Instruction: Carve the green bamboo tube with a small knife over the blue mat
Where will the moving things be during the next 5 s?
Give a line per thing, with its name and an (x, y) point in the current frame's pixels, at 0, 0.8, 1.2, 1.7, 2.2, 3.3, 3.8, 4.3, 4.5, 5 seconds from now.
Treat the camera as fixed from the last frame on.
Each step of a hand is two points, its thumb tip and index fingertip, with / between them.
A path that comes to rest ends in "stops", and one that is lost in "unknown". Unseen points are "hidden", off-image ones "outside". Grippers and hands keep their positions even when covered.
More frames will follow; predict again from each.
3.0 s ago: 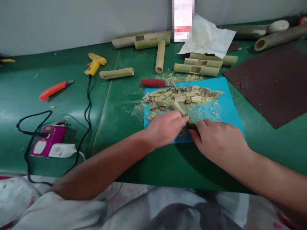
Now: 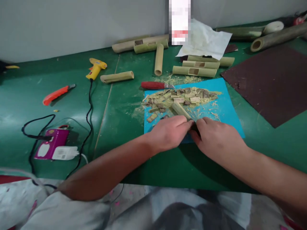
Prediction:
left hand: (186, 118)/(185, 120) (184, 116)/(184, 115) (182, 113)/(181, 112) (183, 115)/(182, 115) (182, 114)/(182, 112) (184, 118)/(184, 117) (183, 115)/(182, 116) (186, 117)/(183, 119) (187, 119)/(182, 123) (185, 120)/(184, 121)

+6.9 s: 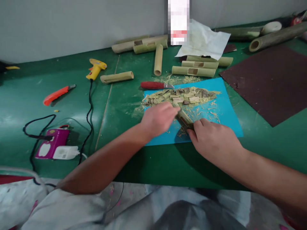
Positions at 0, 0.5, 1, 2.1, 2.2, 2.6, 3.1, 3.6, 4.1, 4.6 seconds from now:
left hand: (179, 116)/(181, 113) (181, 117)/(181, 115) (180, 117)/(181, 115) (184, 122)/(183, 123) (181, 118)/(182, 115) (182, 120)/(184, 117) (183, 119)/(184, 116) (177, 112)/(181, 109) (172, 107)/(176, 107) (170, 104)/(172, 104)
right hand: (192, 129)/(199, 133) (197, 130)/(199, 134) (193, 129)/(199, 134) (196, 131)/(199, 135) (194, 131)/(200, 134) (194, 131)/(200, 134) (196, 132)/(203, 136) (194, 132)/(202, 136) (187, 127)/(198, 123) (187, 126)/(198, 121)

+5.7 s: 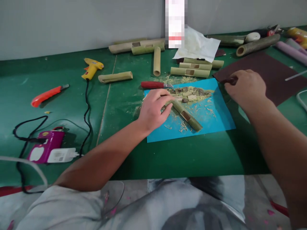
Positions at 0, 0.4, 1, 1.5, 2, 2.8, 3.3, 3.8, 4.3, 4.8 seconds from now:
small dark sandpaper piece: (233, 80) (232, 81) (231, 82) (181, 117) (170, 108) (170, 108) (171, 107) (168, 106) hidden hidden
left hand: (171, 104)/(174, 100) (172, 104)/(176, 101) (172, 105)/(177, 100) (183, 119)/(184, 114) (174, 107)/(176, 104) (175, 106)/(177, 104) (175, 108)/(176, 103) (172, 103)/(175, 101) (178, 110)/(180, 108) unknown
right hand: (224, 82)/(231, 80) (226, 84)/(230, 78) (236, 83)/(232, 76) (185, 113)/(182, 93) (188, 122)/(198, 122) (187, 125)/(193, 120) (190, 123)/(193, 122) (189, 123)/(188, 118) (188, 121)/(193, 124) (188, 121)/(192, 124)

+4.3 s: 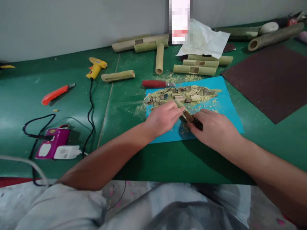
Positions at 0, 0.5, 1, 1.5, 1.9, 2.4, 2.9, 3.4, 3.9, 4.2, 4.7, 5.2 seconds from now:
small dark sandpaper piece: hidden hidden hidden hidden hidden hidden (169, 103) (168, 108) (172, 119) (171, 119) (173, 119) (174, 118)
right hand: (191, 122)/(195, 125) (191, 122)/(195, 125) (191, 122)/(195, 125) (191, 123)/(194, 125) (190, 123)/(195, 125) (195, 121)/(198, 123) (195, 118)/(194, 117) (198, 121)/(190, 117) (187, 126)/(188, 121) stops

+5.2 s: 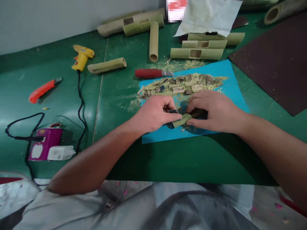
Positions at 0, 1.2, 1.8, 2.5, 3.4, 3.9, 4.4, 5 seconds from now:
green bamboo tube with a cut slot: (189, 118) (190, 117) (190, 116) (190, 117) (190, 117) (190, 117) (191, 117) (192, 110)
small dark sandpaper piece: (173, 114) (174, 115) (170, 117) (168, 115) (172, 114) (169, 110) (169, 111) (167, 103)
left hand: (180, 117)/(172, 117) (181, 116)/(173, 117) (178, 123)/(171, 120) (177, 122)/(169, 119) (179, 118)/(170, 117) (177, 116)/(172, 114) (176, 118)/(177, 116) (172, 103)/(174, 101)
right hand: (187, 121)/(190, 117) (187, 122)/(191, 117) (187, 122)/(190, 117) (187, 121)/(190, 117) (187, 121)/(189, 116) (187, 122)/(189, 116) (188, 121)/(190, 118) (191, 114)/(192, 110)

